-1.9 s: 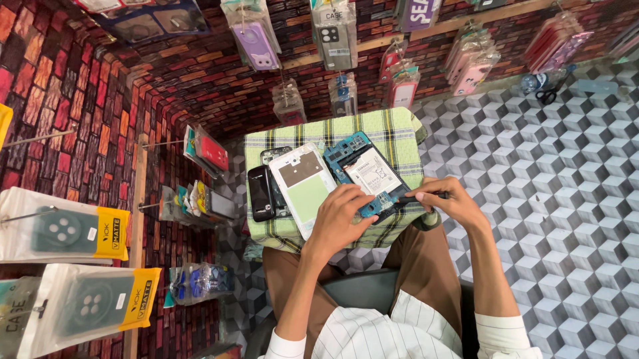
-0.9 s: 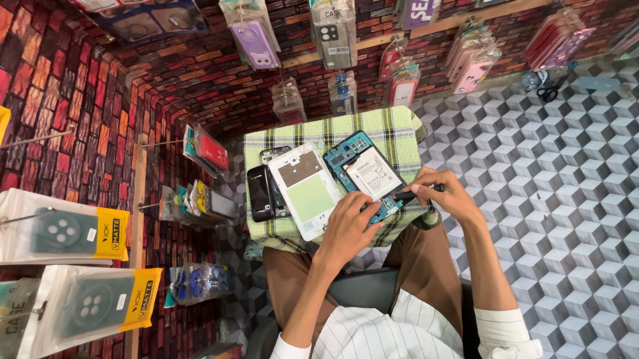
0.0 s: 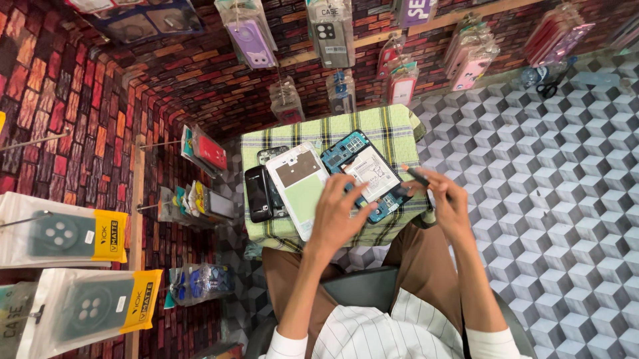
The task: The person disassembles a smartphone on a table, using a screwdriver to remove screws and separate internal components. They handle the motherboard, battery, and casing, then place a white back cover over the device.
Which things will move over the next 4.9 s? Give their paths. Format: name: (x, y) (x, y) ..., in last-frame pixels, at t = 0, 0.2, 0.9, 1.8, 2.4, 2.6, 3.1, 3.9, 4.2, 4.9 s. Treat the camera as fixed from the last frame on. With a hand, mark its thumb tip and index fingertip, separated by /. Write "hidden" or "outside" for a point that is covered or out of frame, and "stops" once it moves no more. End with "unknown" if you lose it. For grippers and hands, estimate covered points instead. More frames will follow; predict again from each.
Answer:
black and orange screwdriver: (427, 184) (412, 199) (405, 216) (399, 219) (391, 222) (391, 228) (390, 230) (376, 229) (390, 224) (405, 195)
left hand: (375, 207)/(367, 183) (362, 205)/(339, 158) (365, 202)/(330, 157) (368, 205)/(333, 156) stops
right hand: (438, 183)/(417, 173) (408, 203)/(402, 195) (382, 233)/(401, 204) (385, 219)/(399, 203) (394, 220)/(388, 212) (390, 216)/(386, 209) (390, 214)/(395, 219) (374, 211)/(386, 217) (377, 215)/(392, 216) (391, 193)/(393, 196)

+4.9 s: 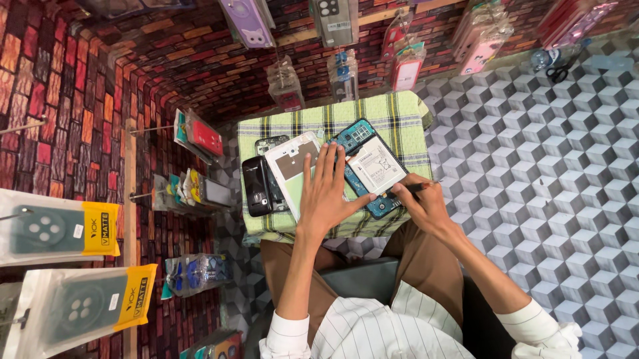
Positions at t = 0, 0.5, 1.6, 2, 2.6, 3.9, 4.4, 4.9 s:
black and orange screwdriver: (411, 188) (395, 189) (401, 184) (400, 181) (403, 184) (397, 191) stops
right hand: (397, 186)/(398, 189) (382, 188)/(391, 192) (383, 194)/(395, 181) stops

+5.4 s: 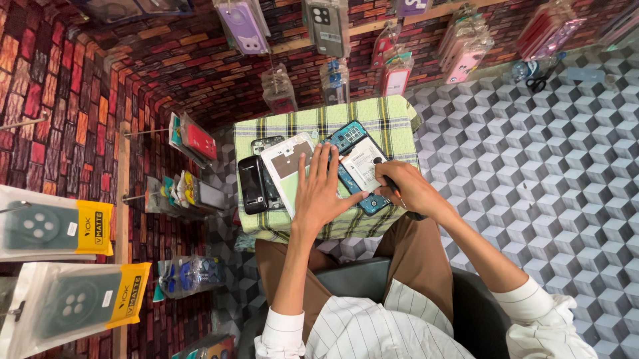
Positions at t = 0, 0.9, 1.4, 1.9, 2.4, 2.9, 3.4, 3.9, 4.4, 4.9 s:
black and orange screwdriver: (391, 184) (402, 218) (403, 217) (394, 218) (398, 213) (398, 217) (395, 218) (397, 218) (397, 219) (392, 218)
right hand: (376, 192)/(388, 183) (382, 218)/(388, 209) (388, 216)/(390, 209) (387, 216)/(388, 210) (381, 214)/(390, 206) (379, 213)/(388, 208) stops

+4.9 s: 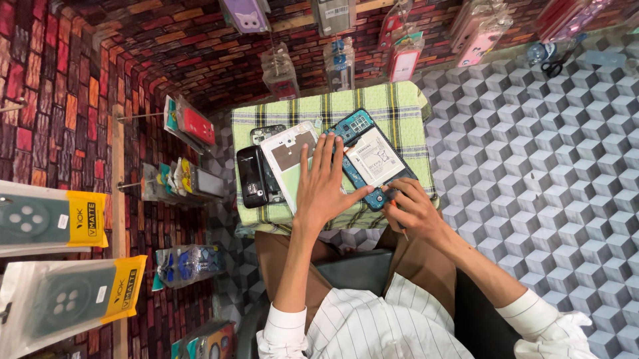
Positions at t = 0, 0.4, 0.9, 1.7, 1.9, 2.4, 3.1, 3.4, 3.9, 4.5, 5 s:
black and orange screwdriver: (397, 214) (398, 215) (401, 211) (402, 212) (402, 213) (399, 215) (401, 208) (406, 209) (405, 212) (401, 215) (436, 196)
right hand: (384, 210)/(389, 205) (392, 211)/(388, 204) (386, 208)/(393, 201) (381, 209)/(390, 201) (380, 208)/(390, 199) (391, 213)/(389, 207) (383, 209)/(392, 203) (381, 208)/(396, 201) (385, 212)/(389, 201) (382, 212)/(389, 205) (415, 185)/(412, 180)

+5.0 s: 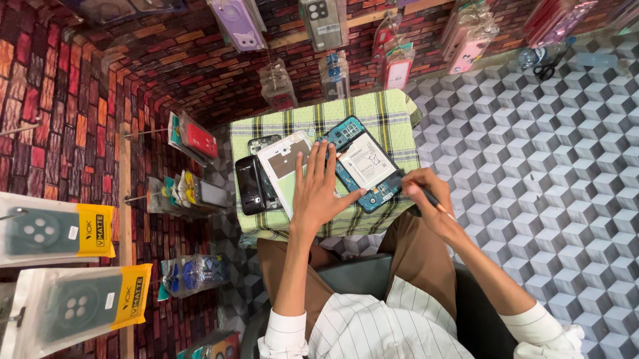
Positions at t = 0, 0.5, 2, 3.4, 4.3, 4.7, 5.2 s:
black and orange screwdriver: (429, 196) (414, 201) stops
left hand: (366, 193)/(329, 145) (365, 193)/(329, 144) (377, 189)/(373, 177) stops
right hand: (408, 187)/(406, 182) (389, 202)/(388, 191) (386, 209)/(390, 196) stops

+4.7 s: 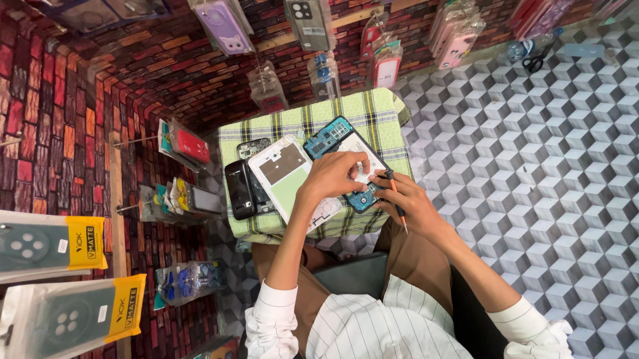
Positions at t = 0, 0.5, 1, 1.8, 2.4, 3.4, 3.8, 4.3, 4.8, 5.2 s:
left hand: (364, 191)/(361, 173) (366, 192)/(361, 173) (365, 185)/(370, 161) (363, 213)/(358, 196) stops
right hand: (375, 209)/(378, 195) (374, 208)/(377, 196) (379, 207)/(367, 190) (372, 210)/(366, 190) (374, 206)/(367, 188) (373, 208)/(367, 189) (375, 206)/(366, 189) (370, 206)/(365, 187) (371, 207)/(365, 188) (373, 208)/(371, 186)

